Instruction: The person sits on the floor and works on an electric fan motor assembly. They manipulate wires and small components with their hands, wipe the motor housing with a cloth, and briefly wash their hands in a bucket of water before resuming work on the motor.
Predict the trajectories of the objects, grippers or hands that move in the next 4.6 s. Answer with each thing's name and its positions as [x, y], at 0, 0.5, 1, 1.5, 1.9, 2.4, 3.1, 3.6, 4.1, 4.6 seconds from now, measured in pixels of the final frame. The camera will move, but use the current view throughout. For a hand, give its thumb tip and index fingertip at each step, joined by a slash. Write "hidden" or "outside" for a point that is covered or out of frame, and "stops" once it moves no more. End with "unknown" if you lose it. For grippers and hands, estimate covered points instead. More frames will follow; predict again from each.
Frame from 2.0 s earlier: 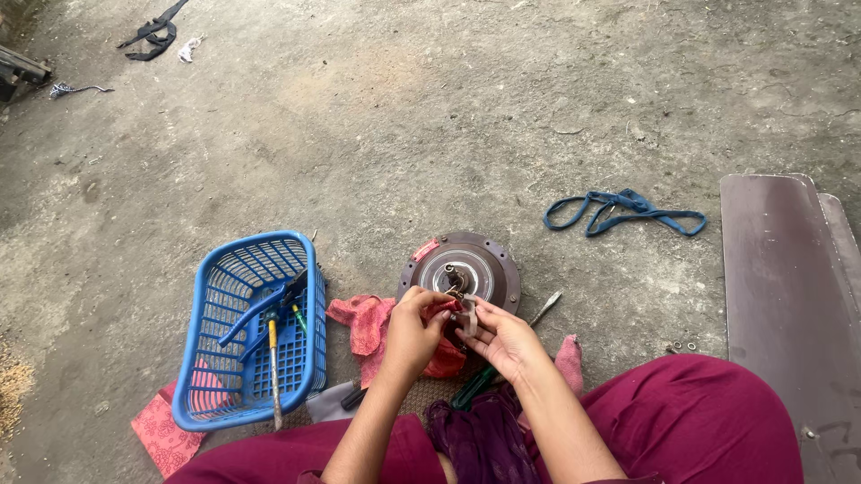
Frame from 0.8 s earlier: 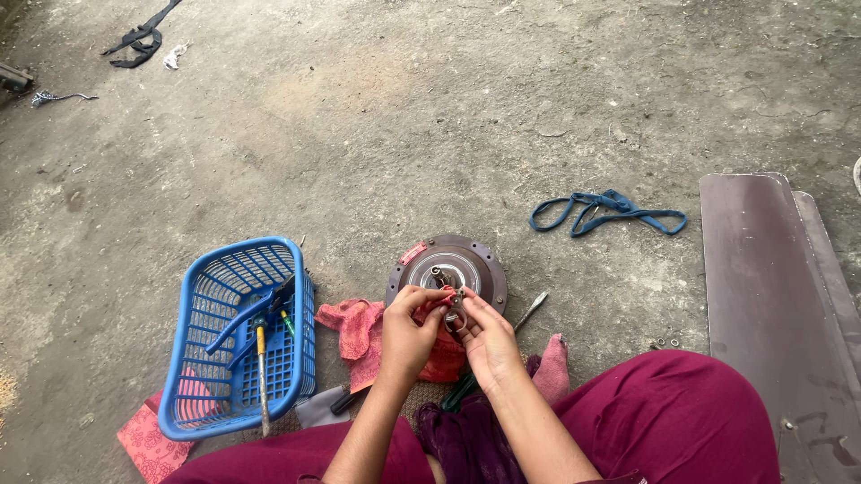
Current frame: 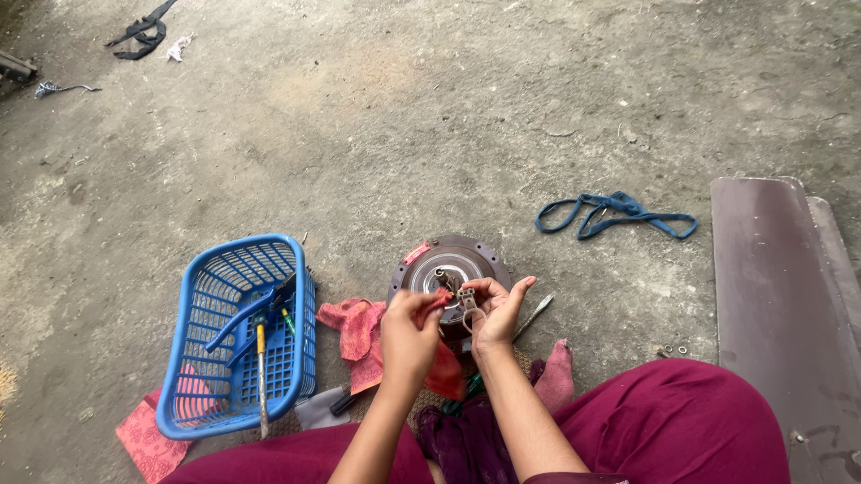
red-orange patterned cloth: [443, 366] [403, 332] [454, 312] [453, 381] [449, 391] [448, 356] [439, 360] [429, 347] [450, 345] [418, 319]
left hand: [438, 310]/[439, 298] [460, 306]/[464, 297] [451, 312]/[453, 309] [462, 313]/[460, 312] [457, 313]/[460, 305] [461, 301]/[467, 298] [458, 317]/[466, 309] [419, 301]/[425, 285] [452, 301]/[456, 291] [421, 276]/[423, 269]
right hand: [535, 276]/[471, 287] [526, 280]/[468, 294] [521, 282]/[464, 296] [517, 279]/[461, 294] [513, 279]/[460, 294] [524, 277]/[466, 294] [501, 287]/[462, 295] [507, 281]/[454, 289] [535, 271]/[466, 284] [529, 260]/[462, 276]

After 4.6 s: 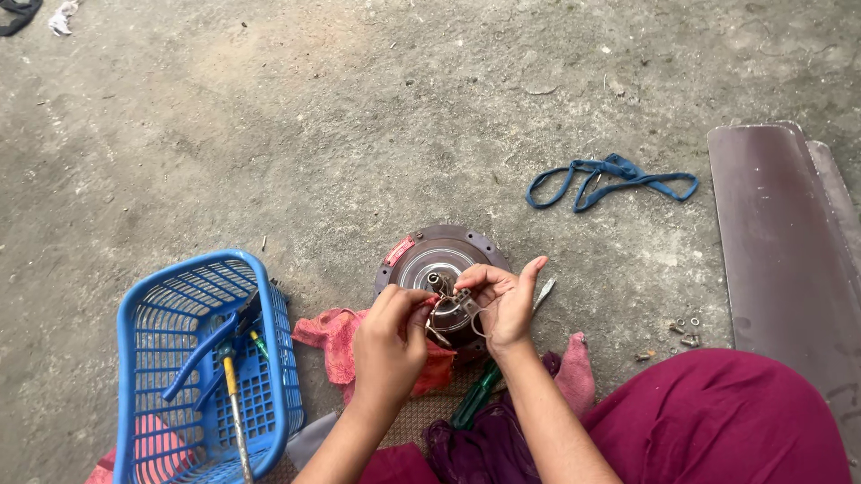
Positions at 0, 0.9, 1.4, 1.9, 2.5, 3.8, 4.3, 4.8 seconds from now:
red-orange patterned cloth: [430, 363] [438, 368] [437, 359] [443, 337] [433, 362] [447, 329] [431, 348] [431, 352]
left hand: [426, 306]/[429, 298] [450, 301]/[457, 298] [450, 304]/[439, 298] [452, 321]/[451, 309] [442, 319]/[440, 305] [450, 316]/[448, 309] [441, 318]/[441, 305] [443, 308]/[444, 292]
right hand: [547, 261]/[468, 287] [535, 251]/[457, 285] [528, 249]/[452, 284] [517, 255]/[449, 288] [507, 273]/[443, 293] [516, 272]/[450, 293] [508, 277]/[449, 295] [540, 258]/[459, 283]

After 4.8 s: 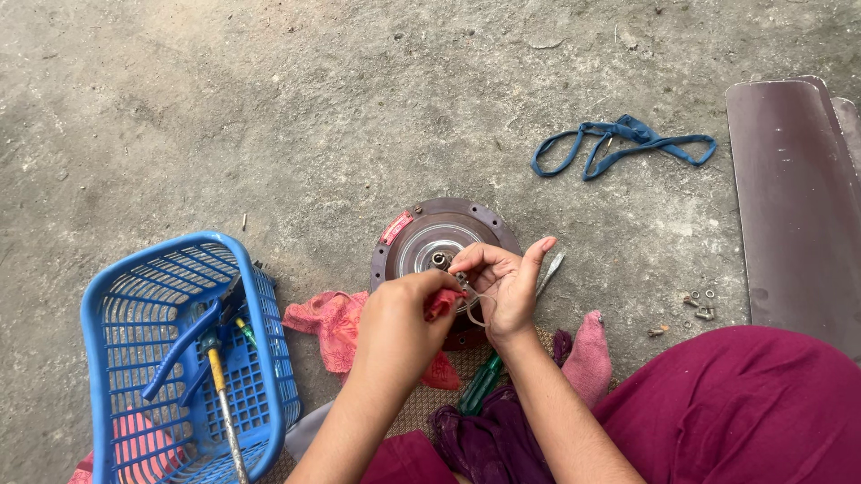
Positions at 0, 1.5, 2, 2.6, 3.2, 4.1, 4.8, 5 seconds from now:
red-orange patterned cloth: [440, 352] hidden hidden [432, 348] [433, 339] [434, 326] [449, 358] [442, 342]
left hand: [451, 303]/[452, 285] [444, 316]/[451, 301] [442, 312]/[446, 301] [435, 296]/[440, 286] [469, 313]/[471, 292] [439, 294]/[437, 284] [451, 297]/[442, 285] [444, 300]/[438, 285]
right hand: [556, 243]/[466, 272] [534, 240]/[456, 278] [533, 241]/[456, 278] [541, 240]/[460, 273] [534, 241]/[456, 280] [542, 241]/[460, 277] [525, 268]/[456, 284] [529, 262]/[454, 283]

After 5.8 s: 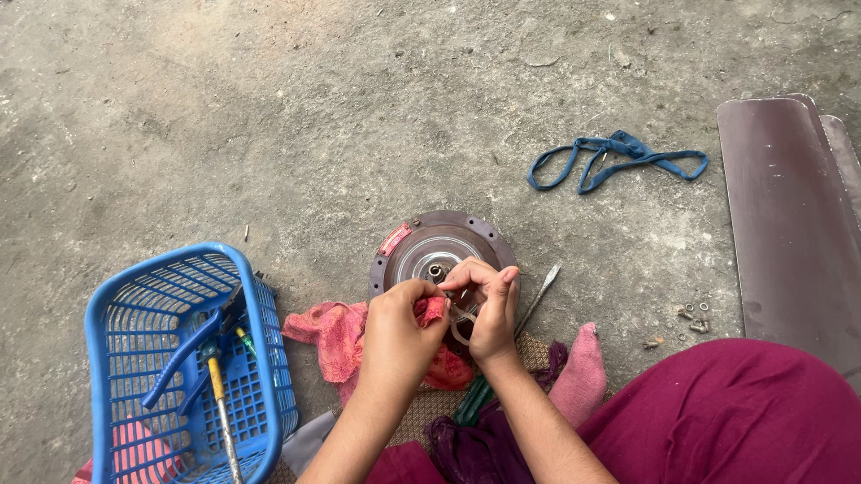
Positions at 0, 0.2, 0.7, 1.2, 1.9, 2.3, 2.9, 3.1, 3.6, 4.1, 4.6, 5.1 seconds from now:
red-orange patterned cloth: [441, 358] [441, 357] [443, 360] [440, 368] [436, 357] [454, 375] [457, 370] [456, 368] [438, 375] [434, 391] [438, 384] [447, 380]
left hand: [443, 305]/[436, 294] [441, 308]/[434, 299] [441, 311]/[434, 301] [446, 310]/[436, 299] [443, 309]/[439, 297] [460, 321]/[457, 312] [454, 327]/[457, 314] [450, 319]/[442, 305] [446, 325]/[449, 312] [443, 332]/[451, 322] [439, 328]/[448, 315] [448, 334]/[454, 320]
right hand: [519, 271]/[450, 294] [519, 273]/[450, 295] [517, 272]/[453, 296] [536, 262]/[460, 290] [537, 258]/[459, 290] [536, 259]/[458, 291] [534, 264]/[461, 292] [529, 262]/[458, 292] [515, 268]/[450, 297] [518, 262]/[452, 296] [530, 256]/[459, 291] [529, 257]/[458, 293]

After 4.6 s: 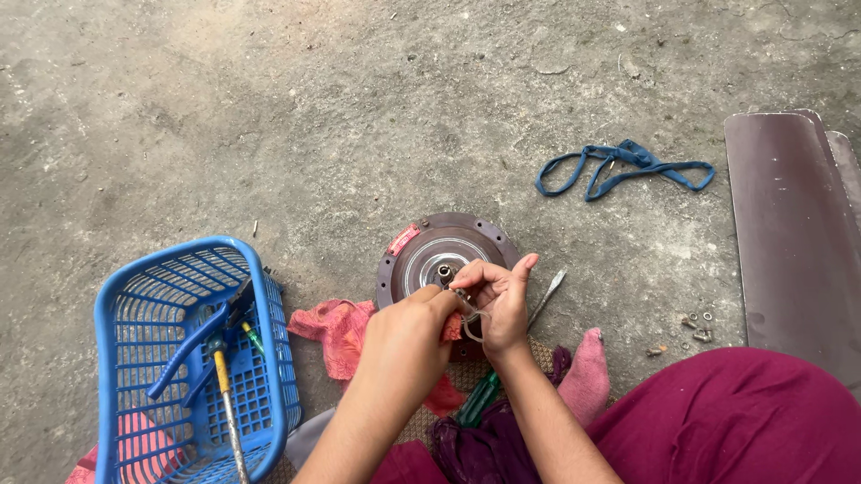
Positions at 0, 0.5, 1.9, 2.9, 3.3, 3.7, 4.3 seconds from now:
red-orange patterned cloth: [444, 382] [453, 379] [453, 400] [439, 380] [430, 379] [445, 375] [465, 389]
metal ring bracket with wires: [471, 316] [473, 318] [469, 310] [464, 327] [445, 329] [456, 294] [466, 307]
left hand: [446, 326]/[455, 314] [455, 333]/[462, 319] [457, 342]/[470, 335] [447, 334]/[440, 327] [418, 323]/[418, 303] [423, 322]/[414, 285] [455, 322]/[460, 308]
right hand: [538, 258]/[466, 291] [537, 260]/[465, 293] [537, 262]/[471, 286] [473, 319]/[465, 292] [465, 337]/[450, 318] [457, 302]/[456, 276] [466, 302]/[467, 290]

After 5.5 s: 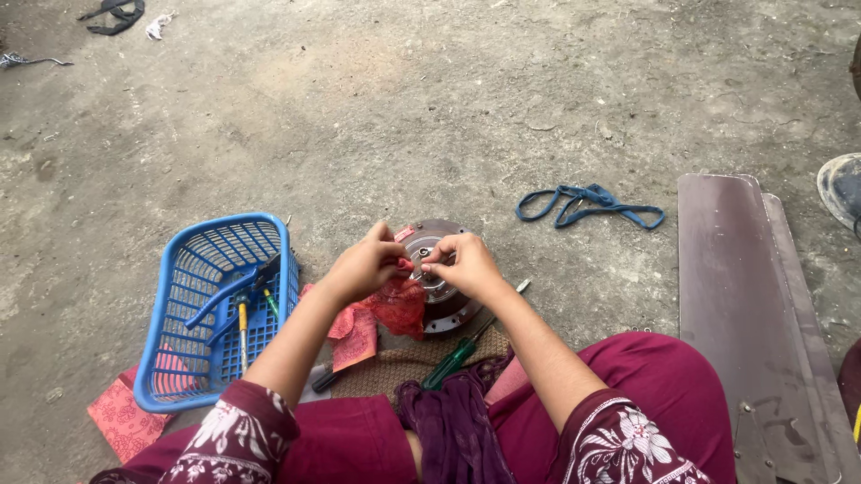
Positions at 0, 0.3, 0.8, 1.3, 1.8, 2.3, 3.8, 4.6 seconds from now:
red-orange patterned cloth: [400, 304] [409, 306] [407, 308] [411, 312] [384, 307] [408, 318] [421, 323] [409, 326]
left hand: [406, 268]/[405, 260] [406, 268]/[411, 260] [410, 272]/[415, 264] [415, 273]/[419, 264] [377, 272]/[379, 263] [418, 279]/[428, 260] [407, 269]/[398, 283] [412, 264]/[404, 246]
right hand: [424, 267]/[431, 263] [429, 267]/[435, 263] [429, 265]/[433, 260] [429, 267]/[434, 262] [434, 276]/[434, 262] [432, 284]/[431, 264] [434, 276]/[431, 275] [445, 281]/[447, 266]

